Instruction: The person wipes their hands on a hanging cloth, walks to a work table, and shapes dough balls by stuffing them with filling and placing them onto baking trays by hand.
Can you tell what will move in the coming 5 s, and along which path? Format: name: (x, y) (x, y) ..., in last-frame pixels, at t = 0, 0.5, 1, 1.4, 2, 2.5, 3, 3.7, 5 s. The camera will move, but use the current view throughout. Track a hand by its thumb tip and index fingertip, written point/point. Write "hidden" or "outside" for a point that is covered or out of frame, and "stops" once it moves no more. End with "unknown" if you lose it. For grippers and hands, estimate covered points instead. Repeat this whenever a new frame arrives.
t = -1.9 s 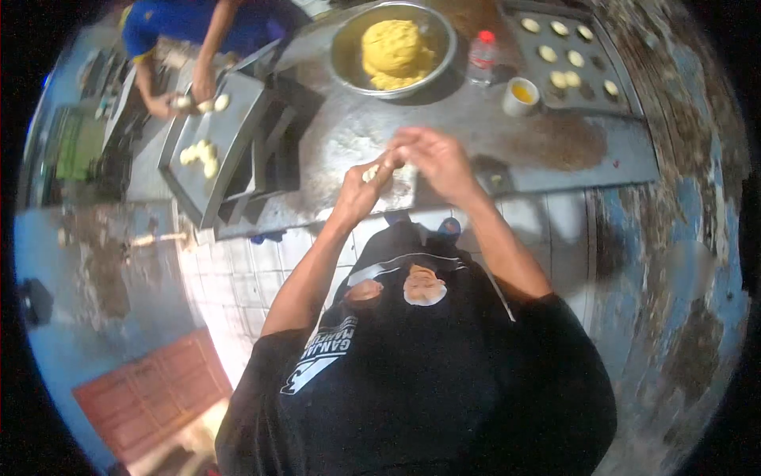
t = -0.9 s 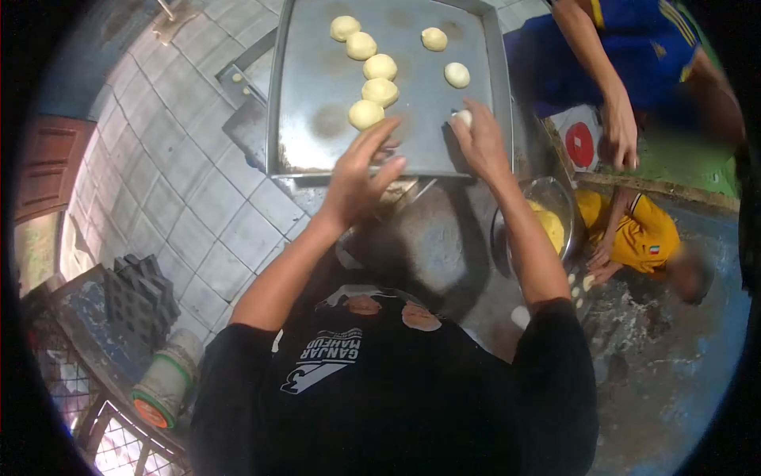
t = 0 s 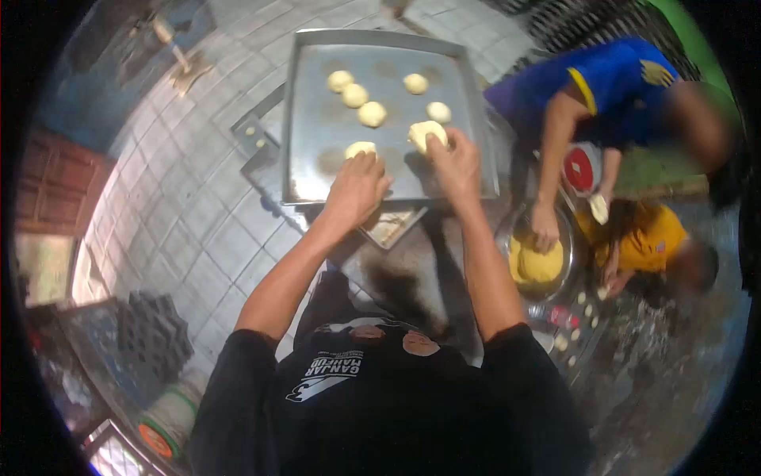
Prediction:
pale dough ball: (427, 134) (506, 325) (491, 302) (519, 270) (516, 311) (494, 371) (435, 377) (451, 367) (325, 165)
left hand: (394, 184)/(385, 160) (519, 318)/(511, 326) (503, 315)/(508, 302) (526, 286)/(533, 268) (521, 331)/(528, 309) (509, 383)/(508, 373) (449, 391)/(439, 387) (471, 373)/(470, 363) (235, 232)/(230, 210)
right hand: (418, 146)/(427, 142) (507, 338)/(511, 325) (542, 298)/(545, 292) (559, 273)/(560, 269) (535, 323)/(544, 311) (512, 384)/(518, 376) (493, 380)/(492, 376) (475, 381)/(481, 369) (311, 158)/(306, 138)

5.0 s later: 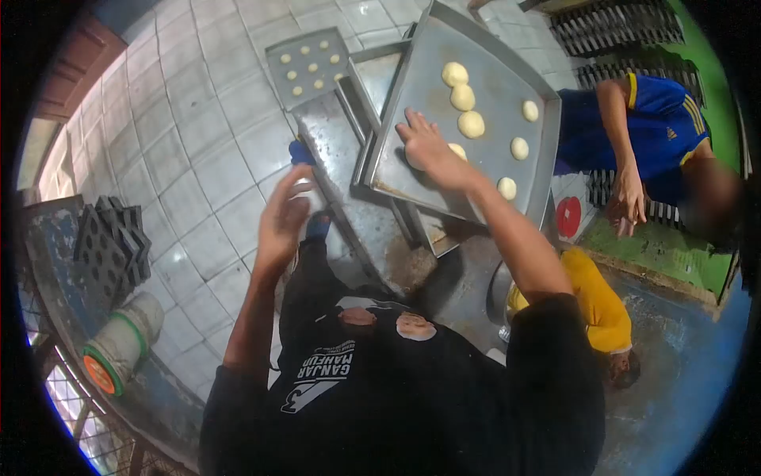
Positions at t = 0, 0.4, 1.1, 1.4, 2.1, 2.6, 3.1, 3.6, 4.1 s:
pale dough ball: (455, 154) (476, 211) (481, 359) (475, 336) (529, 312) (509, 335) (483, 365) (433, 348) (465, 374)
left hand: (305, 201)/(302, 170) (453, 253)/(452, 228) (464, 352)/(463, 338) (481, 353)/(485, 340) (527, 322)/(532, 307) (510, 356)/(517, 340) (495, 381)/(505, 364) (445, 356)/(432, 356) (483, 380)/(487, 358)
right hand: (413, 147)/(412, 122) (484, 230)/(491, 213) (483, 371)/(482, 364) (522, 335)/(527, 330) (528, 331)/(540, 322) (517, 366)/(525, 360) (490, 374)/(491, 369) (450, 381)/(450, 376) (479, 378)/(482, 373)

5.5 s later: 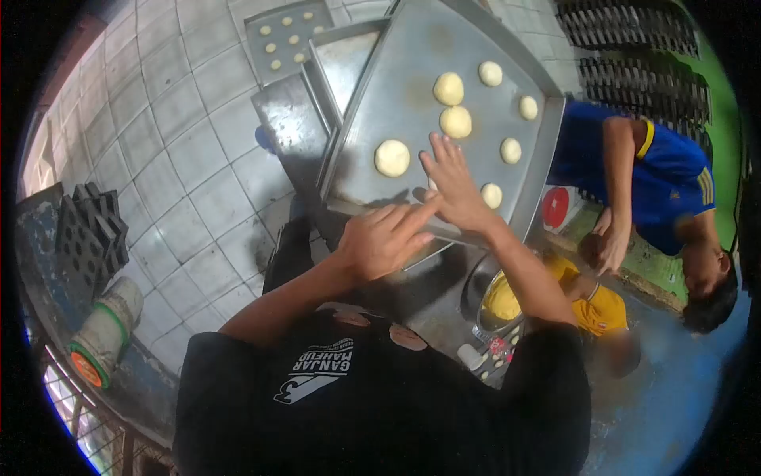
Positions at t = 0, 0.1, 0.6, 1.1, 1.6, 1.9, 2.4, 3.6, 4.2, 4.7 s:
pale dough ball: (455, 121) (455, 121) (443, 262) (442, 357) (460, 318) (482, 305) (476, 330) (389, 362) (433, 362) (436, 238)
left hand: (426, 238)/(437, 197) (423, 236)/(432, 198) (456, 284)/(462, 274) (464, 373)/(461, 363) (466, 346)/(482, 325) (490, 325)/(500, 313) (479, 354)/(492, 338) (401, 381)/(391, 376) (449, 391)/(458, 370) (451, 233)/(458, 203)
right hand: (431, 180)/(432, 150) (466, 147)/(445, 141) (464, 317)/(482, 303) (465, 390)/(468, 381) (517, 317)/(523, 313) (516, 320)/(517, 317) (489, 350)/(495, 340) (432, 378)/(430, 373) (456, 390)/(470, 375) (461, 239)/(439, 230)

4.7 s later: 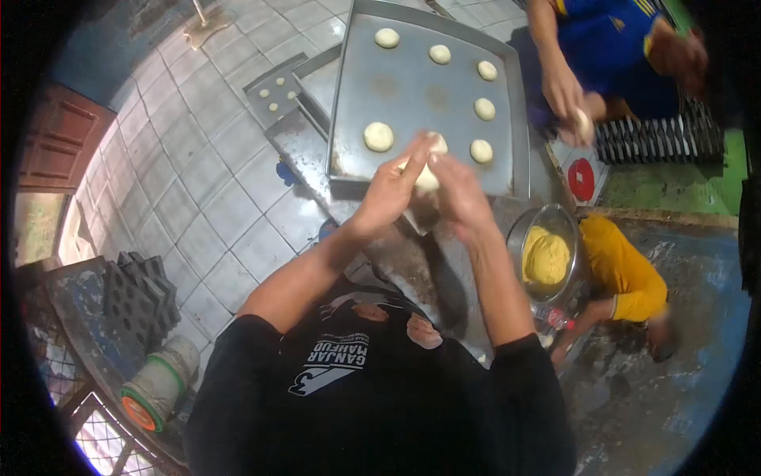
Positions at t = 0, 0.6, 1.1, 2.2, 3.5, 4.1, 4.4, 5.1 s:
pale dough ball: (424, 177) (430, 98) (435, 89) stops
pale dough ball: hidden hidden hidden hidden hidden (480, 322) (456, 383) (487, 333)
square metal baking tray: (428, 101) (428, 101) (437, 96) (490, 154) (445, 72) (438, 107) stops
left hand: (421, 152)/(428, 139) (407, 161)/(410, 126) (421, 181)/(422, 149) (414, 256)/(417, 239) (396, 117)/(382, 106) (432, 274)/(440, 256) (464, 369)/(455, 368) (475, 336)/(483, 329)
right hand: (433, 156)/(418, 162) (433, 74)/(438, 64) (524, 87)/(523, 83) (543, 250)/(546, 239) (438, 162)/(439, 151) (476, 330)/(488, 325) (451, 395)/(464, 389) (508, 337)/(509, 331)

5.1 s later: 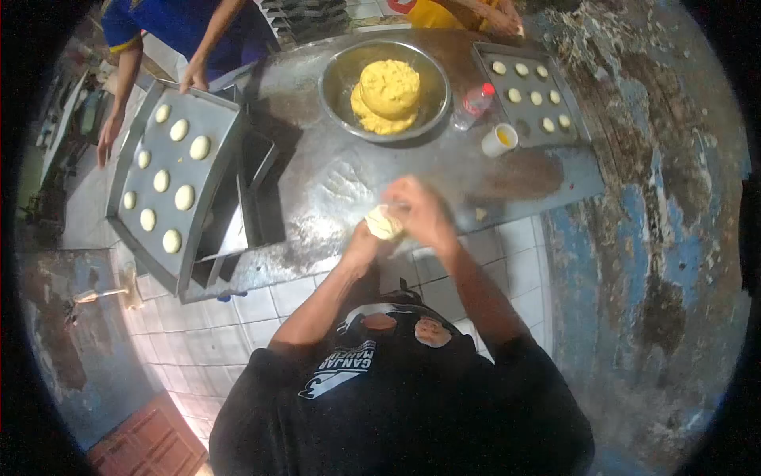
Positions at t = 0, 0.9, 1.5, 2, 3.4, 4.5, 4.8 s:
pale dough ball: (384, 221) (373, 137) (360, 141) (407, 182) (435, 259) (157, 246) (156, 244)
left hand: (391, 232)/(395, 216) (384, 143)/(371, 128) (370, 145)/(358, 137) (431, 191)/(420, 180) (460, 265)/(425, 231) (197, 348)/(191, 344) (211, 370)/(208, 367)
right hand: (392, 203)/(387, 197) (385, 125)/(386, 113) (368, 165)/(360, 146) (443, 187)/(432, 169) (443, 258)/(429, 246) (152, 255)/(146, 241) (148, 256)/(141, 247)

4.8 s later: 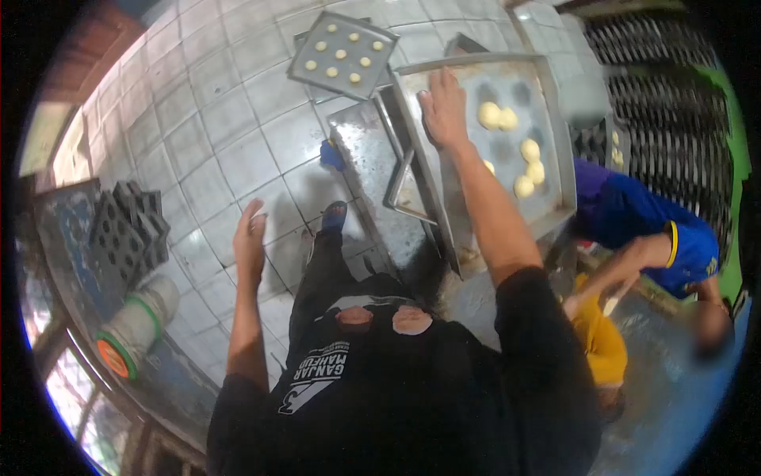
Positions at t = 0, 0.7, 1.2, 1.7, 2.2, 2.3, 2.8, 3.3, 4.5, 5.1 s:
pale dough ball: hidden (508, 255) (488, 346) (486, 321) (528, 309) (529, 311) (517, 341) (482, 372) (457, 349) (476, 210)
left hand: (261, 219)/(255, 202) (521, 263)/(518, 262) (509, 358)/(500, 358) (492, 345)/(503, 333) (539, 331)/(546, 320) (537, 329)/(544, 318) (515, 365)/(528, 357) (494, 400)/(502, 383) (475, 374)/(474, 367) (470, 263)/(454, 215)
right hand: (425, 93)/(435, 75) (519, 289)/(530, 280) (491, 373)/(495, 363) (538, 334)/(542, 330) (552, 330)/(557, 322) (547, 336)/(556, 329) (521, 369)/(533, 363) (495, 395)/(496, 388) (479, 396)/(485, 387) (481, 233)/(485, 214)

